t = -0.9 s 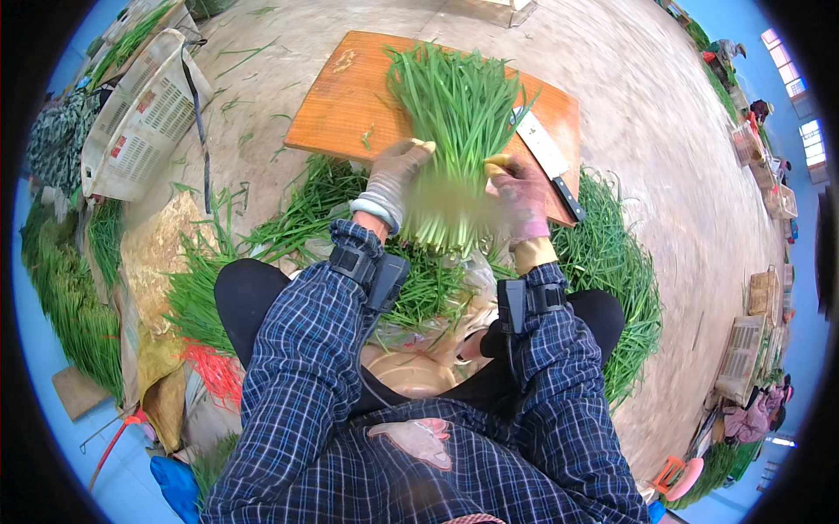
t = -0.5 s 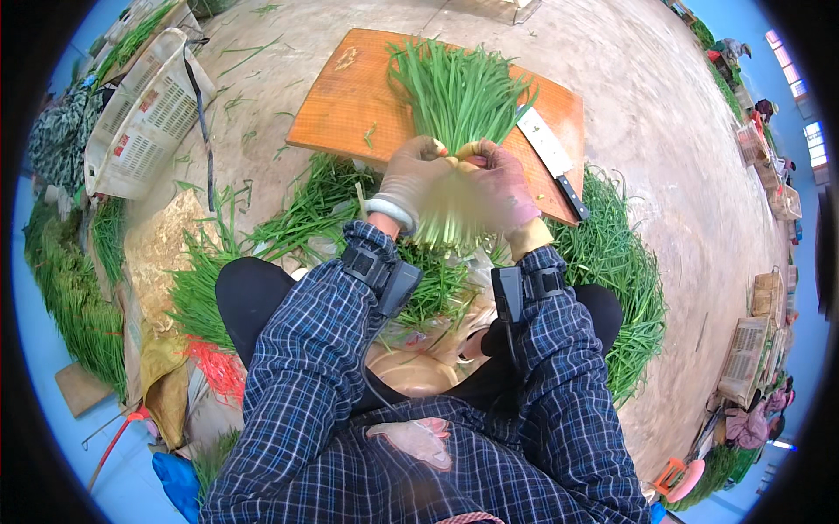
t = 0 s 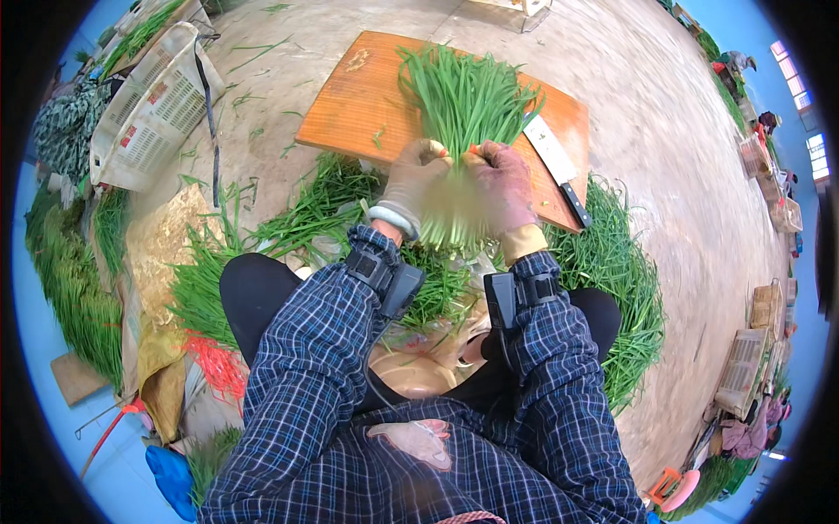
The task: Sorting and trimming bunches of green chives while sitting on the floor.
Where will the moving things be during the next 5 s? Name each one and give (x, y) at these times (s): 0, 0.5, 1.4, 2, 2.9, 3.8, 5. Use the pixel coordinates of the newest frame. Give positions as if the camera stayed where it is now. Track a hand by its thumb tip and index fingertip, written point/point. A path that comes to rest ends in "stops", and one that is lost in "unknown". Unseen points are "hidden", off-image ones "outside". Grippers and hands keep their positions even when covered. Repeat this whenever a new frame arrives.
right hand: (470, 153)/(476, 153) (451, 158)/(464, 158) (454, 159)/(464, 157) (449, 165)/(460, 158) (456, 157)/(458, 149) stops

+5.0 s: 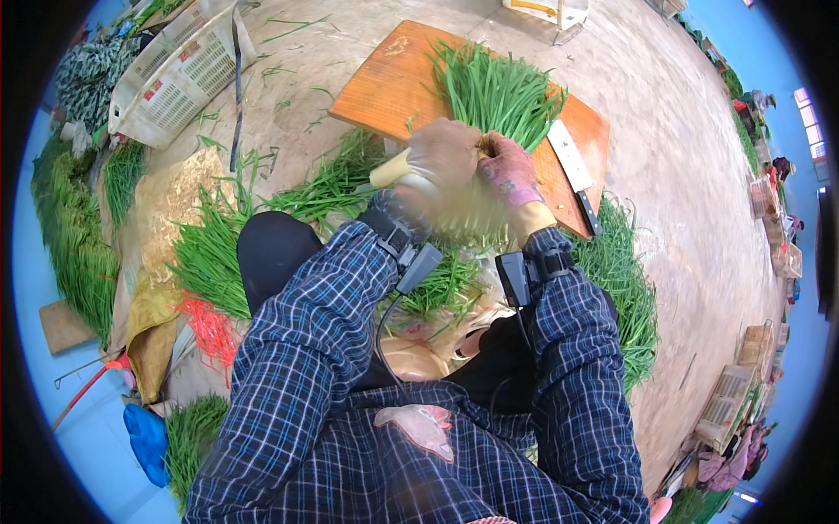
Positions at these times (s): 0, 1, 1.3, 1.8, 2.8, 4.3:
bunch of green chives: (488, 124) (482, 112) (478, 100) (481, 109) (496, 113) (451, 92)
red plastic string: hidden (482, 117) (462, 115) (461, 130) (459, 155) hidden
black-handled kitchen knife: (574, 170) (574, 170) (574, 170) (574, 170) (574, 170) (557, 159)
left hand: (477, 140)/(474, 138) (492, 154)/(448, 108) (454, 154)/(432, 89) (450, 150)/(435, 90) (454, 150)/(438, 95) (483, 164)/(529, 124)
right hand: (480, 150)/(483, 142) (504, 120)/(507, 121) (467, 117)/(474, 119) (479, 133)/(469, 137) (462, 169)/(464, 171) (550, 168)/(567, 159)

